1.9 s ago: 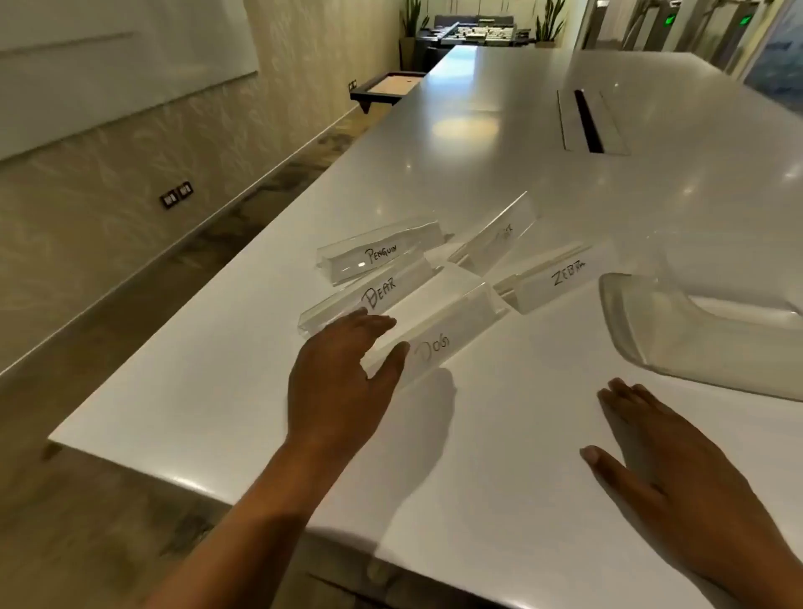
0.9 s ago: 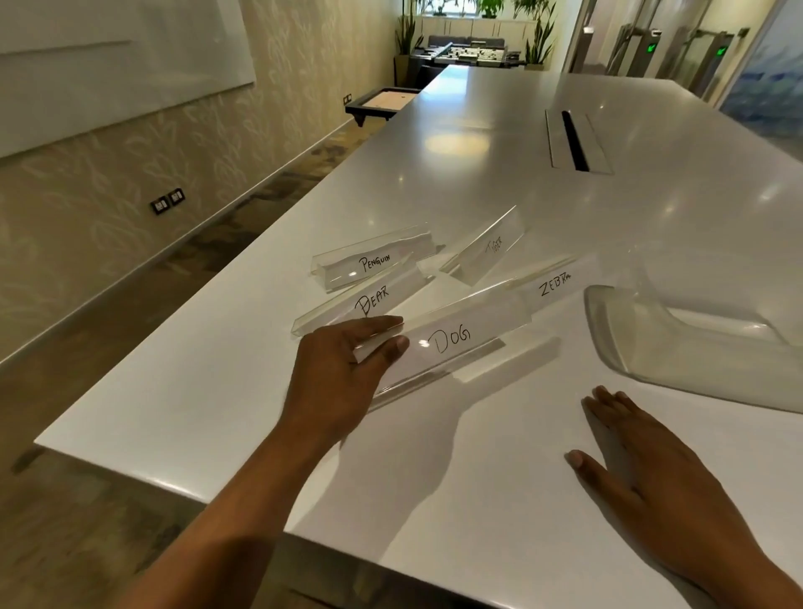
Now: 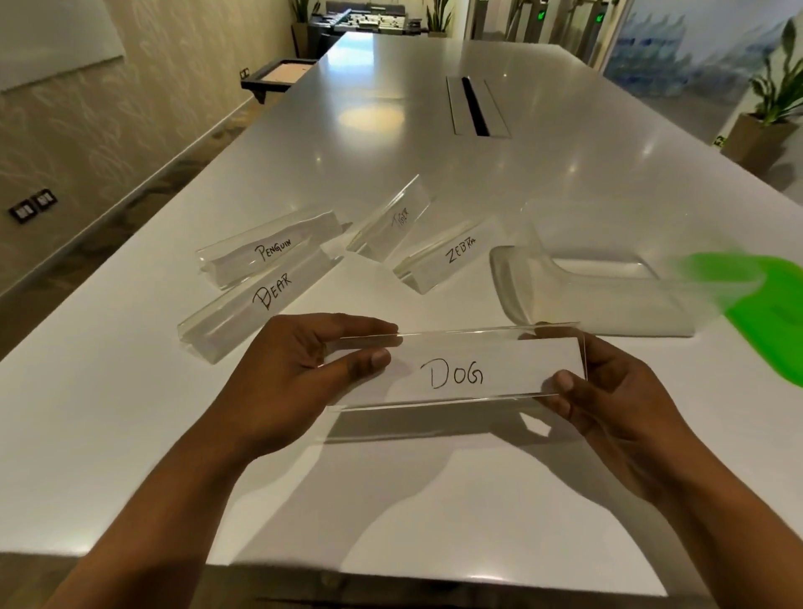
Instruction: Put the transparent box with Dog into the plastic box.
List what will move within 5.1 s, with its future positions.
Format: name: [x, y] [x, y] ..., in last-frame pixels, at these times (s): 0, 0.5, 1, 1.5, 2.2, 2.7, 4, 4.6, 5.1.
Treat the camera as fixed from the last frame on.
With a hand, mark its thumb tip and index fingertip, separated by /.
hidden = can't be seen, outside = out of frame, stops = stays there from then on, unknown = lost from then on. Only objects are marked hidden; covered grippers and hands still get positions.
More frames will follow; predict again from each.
transparent name holder labeled Dog: [452, 368] [485, 355] [493, 321] [490, 323] [492, 317] [517, 342] [633, 196] [601, 241] [594, 259]
left hand: [386, 356]/[401, 327] [404, 360]/[384, 292] [397, 358]/[383, 287] [399, 355]/[374, 286] [402, 350]/[378, 281] [438, 385]/[407, 301] [436, 374]/[403, 312] stops
right hand: [547, 385]/[535, 336] [588, 383]/[569, 335] [616, 366]/[582, 322] [611, 353]/[576, 308] [612, 351]/[580, 308] [591, 357]/[597, 269] [643, 242]/[630, 176] [613, 269]/[593, 225] [596, 280]/[575, 245]

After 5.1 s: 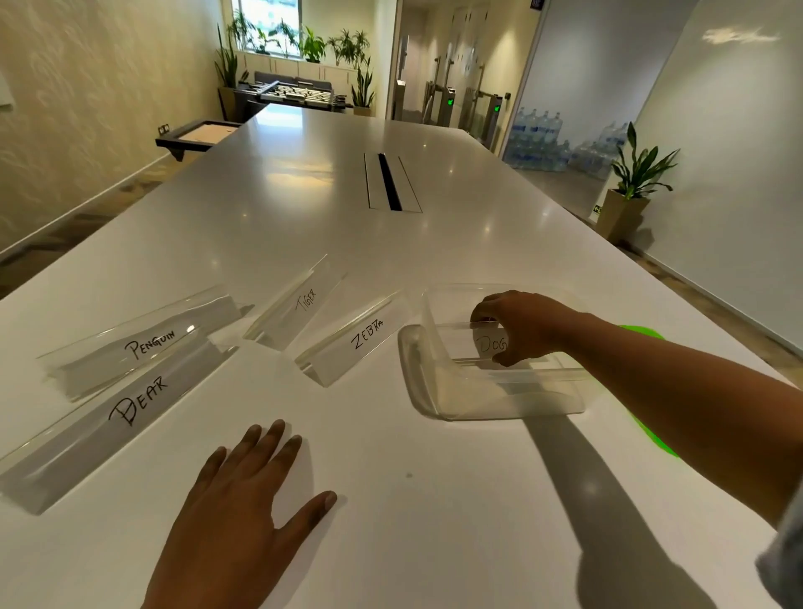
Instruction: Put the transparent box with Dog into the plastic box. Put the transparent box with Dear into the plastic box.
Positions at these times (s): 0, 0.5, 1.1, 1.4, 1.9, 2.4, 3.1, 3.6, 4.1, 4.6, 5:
transparent name holder labeled Dear: [122, 416] [122, 416] [122, 416] [122, 416] [122, 416] [122, 416] [122, 416] [124, 414] [178, 411] [296, 509] [350, 528]
left hand: [325, 501]/[301, 414] [326, 504]/[302, 414] [326, 501]/[300, 417] [328, 498]/[300, 418] [326, 497]/[295, 423] [318, 491]/[296, 424] [158, 408]/[127, 360] [104, 417]/[96, 384] [135, 417]/[131, 387] [251, 504]/[262, 471] [302, 536]/[315, 474]
right hand: [496, 361]/[476, 326] [493, 365]/[476, 329] [492, 365]/[478, 331] [456, 316]/[460, 286] [400, 503]/[410, 438] [397, 509]/[405, 441] [400, 516]/[403, 438] [400, 519]/[403, 447] [399, 518]/[405, 447] [409, 543]/[407, 439] [444, 556]/[440, 463]

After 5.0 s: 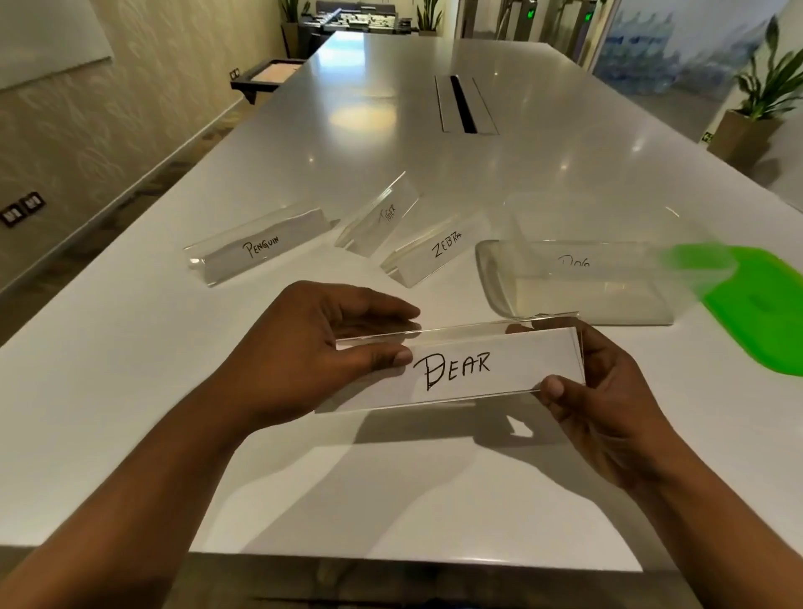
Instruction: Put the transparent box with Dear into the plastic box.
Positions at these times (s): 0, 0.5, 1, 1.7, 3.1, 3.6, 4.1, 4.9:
transparent name holder labeled Dear: [449, 365] [504, 315] [509, 306] [501, 305] [539, 312] [624, 196] [620, 229] [602, 265]
left hand: [413, 360]/[423, 316] [410, 341]/[390, 280] [418, 333]/[395, 269] [415, 334]/[392, 270] [467, 355]/[418, 242] [404, 354]/[363, 302] stops
right hand: [532, 394]/[527, 332] [616, 342]/[586, 293] [620, 336]/[588, 285] [615, 340]/[584, 285] [546, 358]/[522, 267] [627, 242]/[614, 170] [621, 264]/[605, 216] [592, 282]/[570, 261]

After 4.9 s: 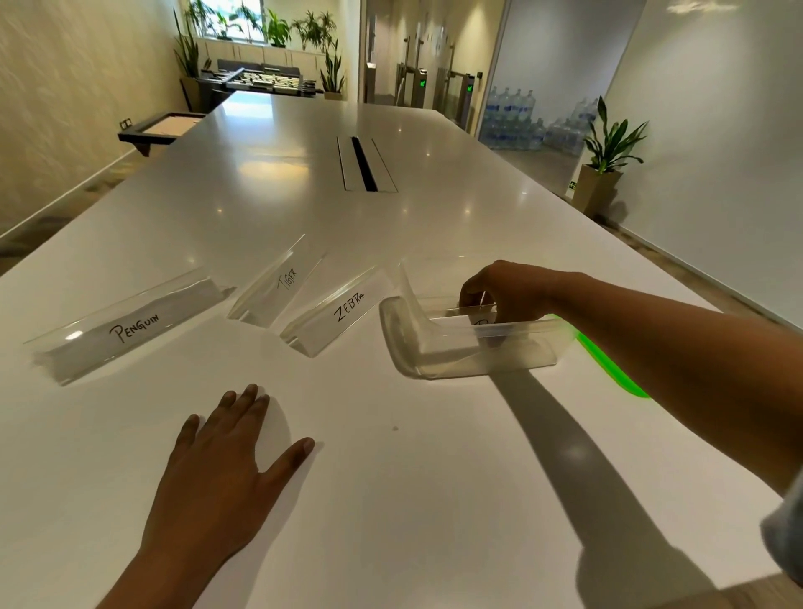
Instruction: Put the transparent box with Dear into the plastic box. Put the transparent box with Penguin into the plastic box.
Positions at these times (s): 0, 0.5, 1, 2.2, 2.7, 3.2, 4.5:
transparent name holder labeled Dear: [491, 318] [488, 335] [488, 342] stops
transparent name holder labeled Penguin: [132, 326] [132, 326] [132, 326] [132, 326] [132, 326] hidden [325, 414]
left hand: [304, 439]/[261, 386] [305, 438]/[261, 386] [305, 438]/[261, 385] [249, 395]/[243, 381] unknown
right hand: [485, 334]/[465, 315] [483, 318]/[472, 319] [469, 313]/[468, 293] [387, 447]/[390, 383] unknown

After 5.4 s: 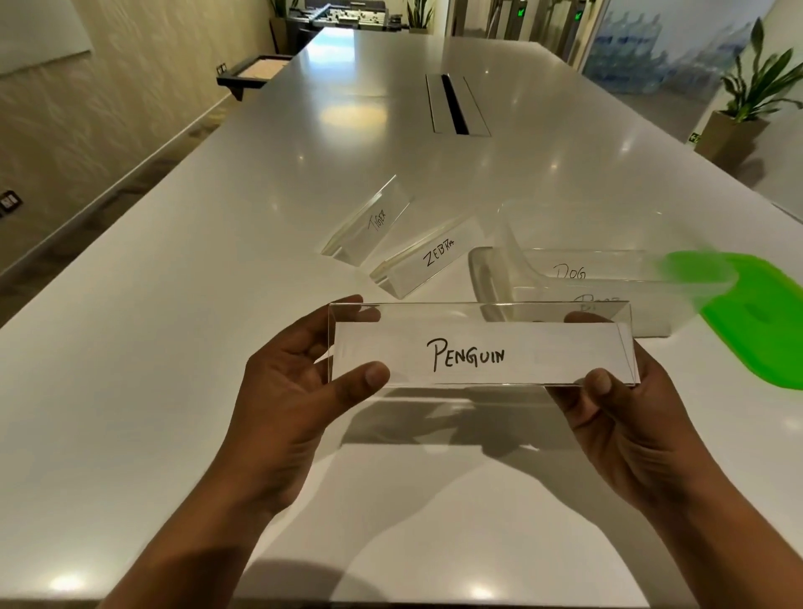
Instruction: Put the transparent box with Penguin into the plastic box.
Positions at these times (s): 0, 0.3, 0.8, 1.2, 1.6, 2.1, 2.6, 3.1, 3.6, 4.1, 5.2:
transparent name holder labeled Penguin: [482, 345] [483, 344] [488, 348] [495, 356] [522, 371] [542, 353] [579, 287] [615, 209] [605, 226] [584, 245] [574, 259]
left hand: [385, 376]/[370, 310] [385, 374]/[365, 302] [388, 383]/[364, 302] [398, 387]/[375, 307] [439, 415]/[418, 331] [474, 408]/[436, 300] [423, 381]/[397, 327] [423, 394]/[396, 329] stops
right hand: [609, 389]/[568, 321] [615, 382]/[568, 317] [612, 386]/[568, 321] [683, 341]/[578, 293] [588, 410]/[555, 286] [540, 413]/[515, 306] [581, 338]/[558, 245] [607, 252]/[603, 188] [599, 261]/[594, 210] [581, 273]/[570, 226] [573, 281]/[558, 242]

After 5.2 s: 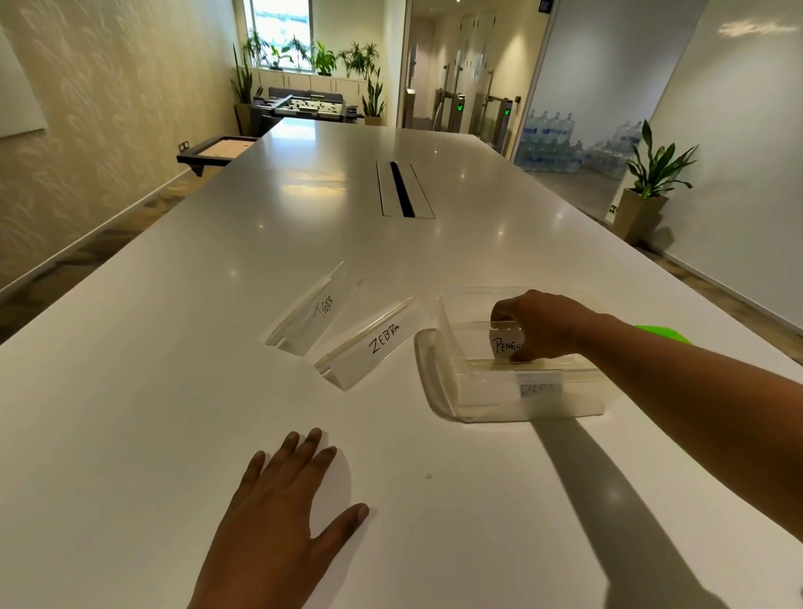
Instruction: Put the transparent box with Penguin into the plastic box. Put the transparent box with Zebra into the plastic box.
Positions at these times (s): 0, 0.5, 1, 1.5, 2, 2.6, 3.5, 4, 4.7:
transparent name holder labeled Zebra: [375, 342] [375, 342] [375, 342] [375, 342] [375, 342] [376, 341] [316, 466] [377, 497] [440, 438]
left hand: [364, 514]/[339, 426] [364, 513]/[339, 428] [358, 507]/[332, 436] [351, 514]/[332, 436] [380, 366]/[354, 325] [355, 349]/[353, 336] [254, 494]/[257, 463] [289, 523]/[301, 478] [352, 510]/[326, 410]
right hand: [511, 363]/[495, 325] [486, 344]/[483, 307] [435, 510]/[445, 441] [431, 500]/[437, 438] [435, 506]/[435, 444] [435, 507]/[432, 443] [440, 498]/[442, 441] [456, 506]/[439, 438] [540, 490]/[518, 418]

